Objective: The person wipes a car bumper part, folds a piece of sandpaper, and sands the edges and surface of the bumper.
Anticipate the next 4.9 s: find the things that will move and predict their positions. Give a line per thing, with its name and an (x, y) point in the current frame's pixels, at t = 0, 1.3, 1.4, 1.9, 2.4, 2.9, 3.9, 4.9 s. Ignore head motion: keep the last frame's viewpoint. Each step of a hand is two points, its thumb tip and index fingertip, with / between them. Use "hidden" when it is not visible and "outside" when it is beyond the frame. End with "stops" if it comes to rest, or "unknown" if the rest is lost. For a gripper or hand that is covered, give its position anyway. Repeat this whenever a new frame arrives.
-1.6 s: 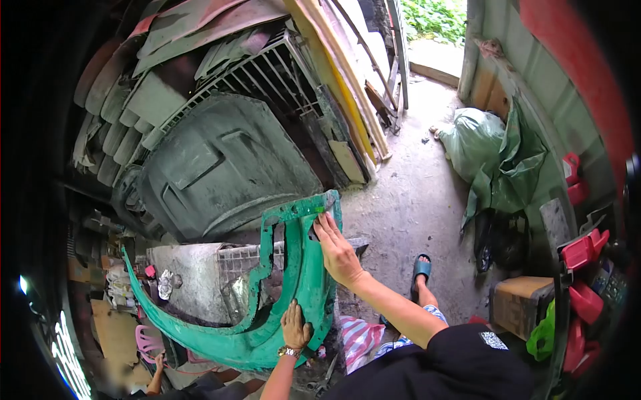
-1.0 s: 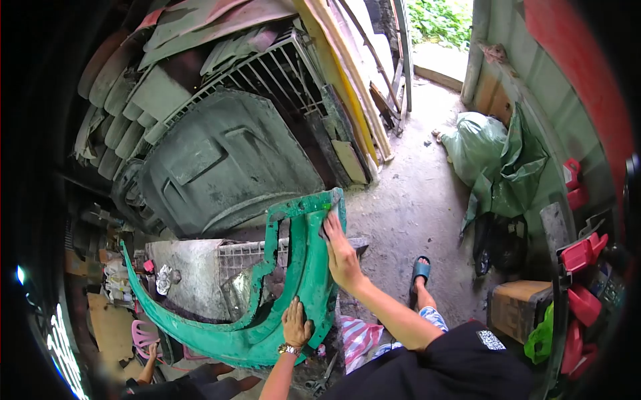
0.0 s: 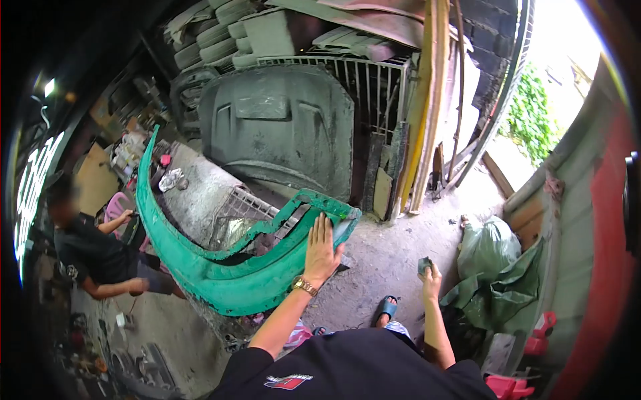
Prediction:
folded gray sandpaper: (424, 266) (431, 256) (430, 258) (424, 262) (426, 291) (420, 310) (416, 316) (419, 311)
left hand: (343, 244)/(327, 220) (368, 257)/(363, 238) (355, 247)/(345, 225) (306, 273)/(290, 255) (362, 273)/(366, 249) (320, 257)/(311, 233) (319, 242)/(312, 218) (343, 242)/(327, 215)
right hand: (427, 267)/(425, 261) (434, 253)/(431, 251) (434, 255)/(431, 253) (426, 259)/(424, 257) (424, 285)/(422, 284) (423, 304)/(421, 303) stops

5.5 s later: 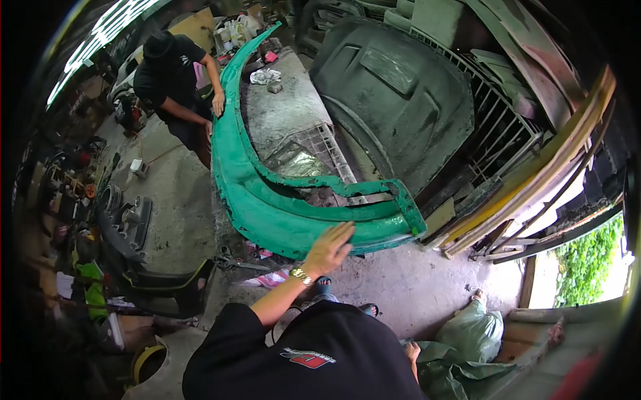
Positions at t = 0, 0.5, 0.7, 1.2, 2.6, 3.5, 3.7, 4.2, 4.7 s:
folded gray sandpaper: (405, 345) (421, 333) (417, 337) (431, 313) (416, 260) (403, 244) (402, 246) (396, 245) (409, 245)
left hand: (351, 248)/(353, 228) (328, 221)/(299, 216) (408, 280)/(395, 253) (419, 310)/(410, 306) (342, 257)/(352, 229) unknown
right hand: (408, 343)/(406, 346) (425, 331)/(423, 329) (418, 337)/(417, 337) (438, 311)/(434, 310) (417, 262)/(420, 258) (384, 254)/(406, 245) (383, 258)/(403, 247) (383, 257)/(401, 247) (393, 253)/(412, 244)

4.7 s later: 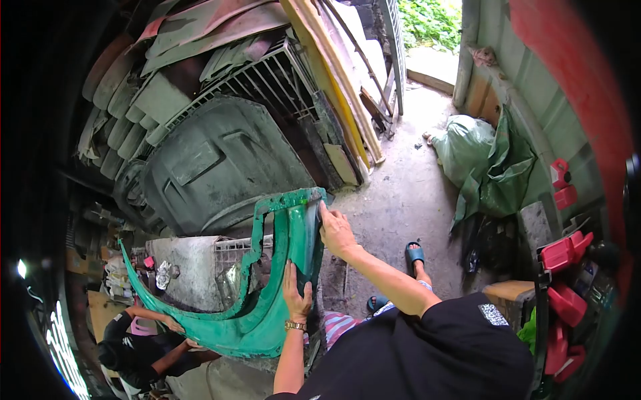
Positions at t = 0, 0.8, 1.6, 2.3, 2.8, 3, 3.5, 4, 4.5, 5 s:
folded gray sandpaper: (322, 209) (314, 226) (326, 210) (316, 214) (300, 226) (316, 214) (343, 237) (320, 277) (302, 227) (292, 218)
left hand: (310, 282)/(292, 263) (311, 282)/(292, 263) (310, 281)/(292, 263) (308, 281)/(291, 264) (309, 281)/(291, 264) (309, 281)/(290, 264) (305, 282)/(289, 265) (318, 283)/(314, 274) (259, 319)/(259, 327) (259, 319)/(265, 326)
right hand: (325, 226)/(322, 205) (319, 237)/(313, 219) (324, 214)/(321, 206) (319, 206)/(314, 208) (306, 214)/(304, 219) (314, 207)/(311, 211) (344, 225)/(342, 230) (332, 272)/(323, 254) (321, 223)/(294, 224) (316, 215)/(292, 218)

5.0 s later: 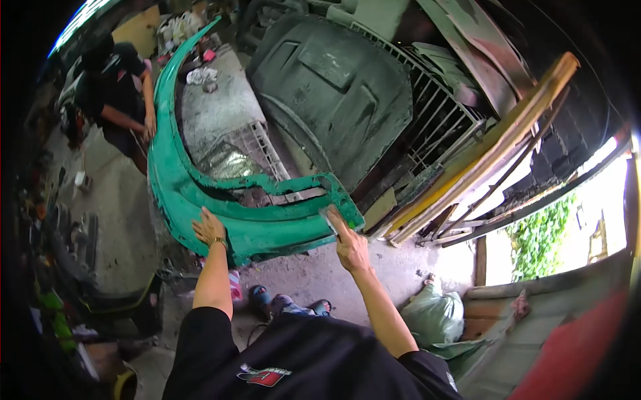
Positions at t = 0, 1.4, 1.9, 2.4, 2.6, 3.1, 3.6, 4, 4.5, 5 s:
folded gray sandpaper: (330, 218) (332, 226) (350, 262) (318, 225) (332, 230) (328, 221) (330, 229) (327, 219) (302, 231) (365, 295)
right hand: (343, 241)/(332, 219) (350, 250)/(332, 222) (364, 279)/(350, 253) (335, 245)/(318, 223) (343, 246)/(330, 223) (340, 238)/(332, 215) (343, 244)/(329, 221) (338, 237)/(328, 214) (323, 249)/(310, 222) (368, 301)/(367, 294)

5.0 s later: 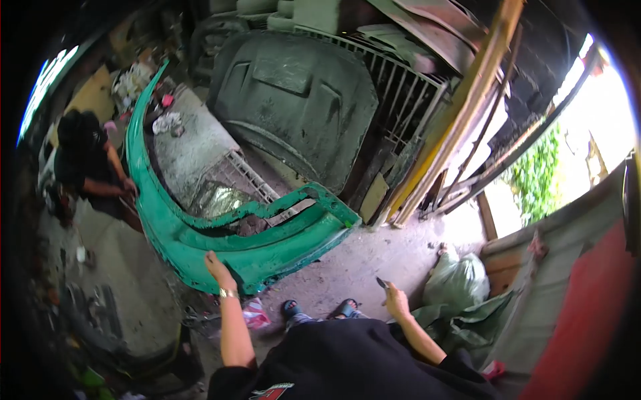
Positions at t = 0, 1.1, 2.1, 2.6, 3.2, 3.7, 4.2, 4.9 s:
folded gray sandpaper: (383, 284) (414, 297) (391, 298) (387, 310) (380, 304) (380, 308) stops
left hand: (214, 253)/(211, 250) (344, 261)/(355, 239) (370, 288)/(378, 266) (338, 250)/(329, 220) (237, 268)/(223, 258) (308, 288)/(312, 259) (185, 260)/(178, 259) (278, 283)/(270, 266)
right hand: (387, 290)/(385, 283) (415, 299)/(415, 300) (395, 298)/(394, 297) (391, 309)/(392, 308) (383, 302)/(383, 301) (383, 306)/(382, 305) (384, 311)/(384, 308) (381, 311)/(382, 308)

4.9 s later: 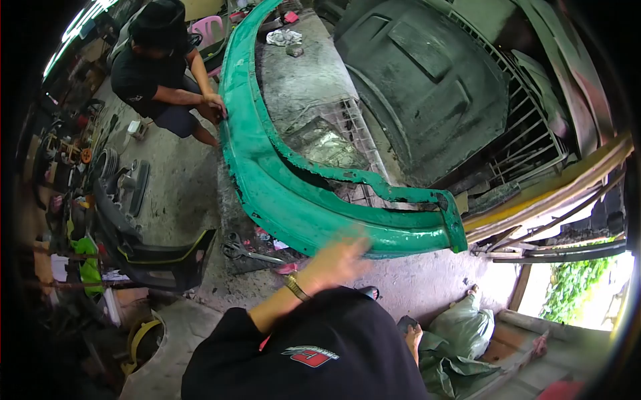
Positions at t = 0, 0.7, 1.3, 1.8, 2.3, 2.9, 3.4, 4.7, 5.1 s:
folded gray sandpaper: (407, 325) (395, 258) (342, 236) (345, 238) (407, 248) (376, 237) (348, 226) (422, 287) (398, 292)
left hand: (368, 274)/(365, 251) (315, 223)/(303, 209) (308, 222)/(296, 204) (305, 222)/(295, 204) (369, 288)/(380, 278) (301, 227)/(303, 219) (296, 232)/(296, 219) (401, 288)/(416, 271) (391, 284)/(396, 279)
right hand: (410, 325)/(411, 322) (409, 274)/(395, 253) (352, 251)/(341, 236) (359, 255)/(347, 238) (419, 264)/(407, 243) (389, 251)/(374, 234) (360, 241)/(348, 226) (426, 296)/(429, 283) (399, 299)/(404, 292)

